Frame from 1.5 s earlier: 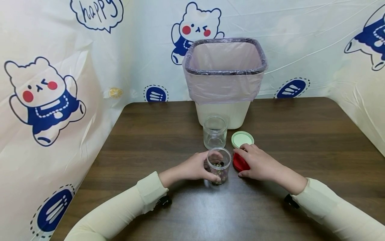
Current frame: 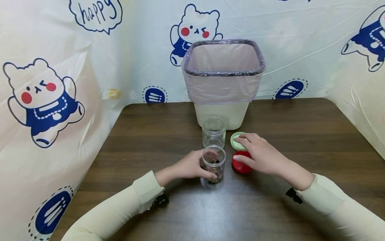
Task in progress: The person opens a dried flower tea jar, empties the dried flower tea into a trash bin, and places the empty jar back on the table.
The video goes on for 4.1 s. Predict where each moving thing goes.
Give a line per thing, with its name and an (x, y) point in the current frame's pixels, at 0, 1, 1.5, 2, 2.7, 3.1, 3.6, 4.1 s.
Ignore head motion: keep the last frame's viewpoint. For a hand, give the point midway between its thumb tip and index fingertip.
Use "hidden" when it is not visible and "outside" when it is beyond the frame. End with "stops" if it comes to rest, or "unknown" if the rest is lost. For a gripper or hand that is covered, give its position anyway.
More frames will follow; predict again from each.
clear plastic flower tea jar: (213, 165) (203, 150) (193, 135) (186, 122) (175, 103) (167, 90) (161, 78) (159, 71)
left hand: (211, 167) (203, 153) (193, 139) (185, 123) (174, 102) (167, 88) (161, 75) (159, 67)
right hand: (229, 149) (243, 121) (251, 106) (260, 91) (268, 65) (269, 51) (263, 43) (256, 45)

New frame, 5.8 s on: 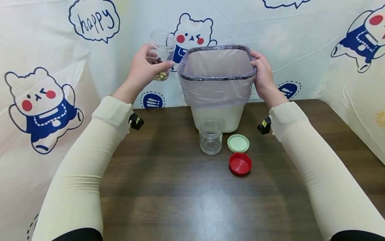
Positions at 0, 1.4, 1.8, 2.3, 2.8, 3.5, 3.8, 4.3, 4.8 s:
clear plastic flower tea jar: (161, 56) (178, 45) (182, 45) (184, 46) (186, 47) (190, 49) stops
left hand: (160, 55) (171, 47) (174, 47) (176, 48) (179, 48) (182, 48) stops

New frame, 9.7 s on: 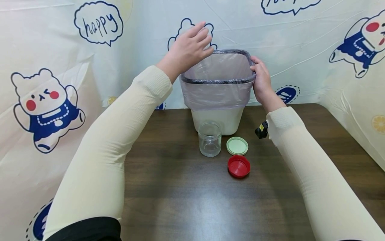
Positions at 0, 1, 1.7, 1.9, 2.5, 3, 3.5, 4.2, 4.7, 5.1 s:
clear plastic flower tea jar: (199, 51) (202, 48) (201, 48) (198, 40) (201, 48) (196, 38) (192, 39) (179, 40) (169, 52) (166, 68)
left hand: (193, 44) (199, 41) (197, 40) (198, 36) (198, 44) (194, 36) (184, 34) (169, 41) (163, 57) (164, 73)

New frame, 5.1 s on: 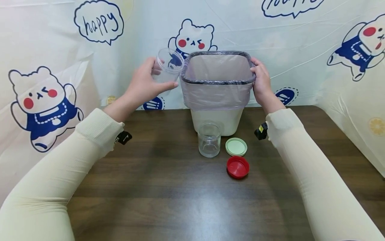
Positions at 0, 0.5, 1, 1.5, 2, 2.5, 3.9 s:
clear plastic flower tea jar: (167, 68) (172, 95) (179, 118) (186, 135) (195, 149) (201, 160) (209, 166)
left hand: (165, 73) (170, 95) (178, 118) (184, 136) (194, 151) (199, 161) (208, 166)

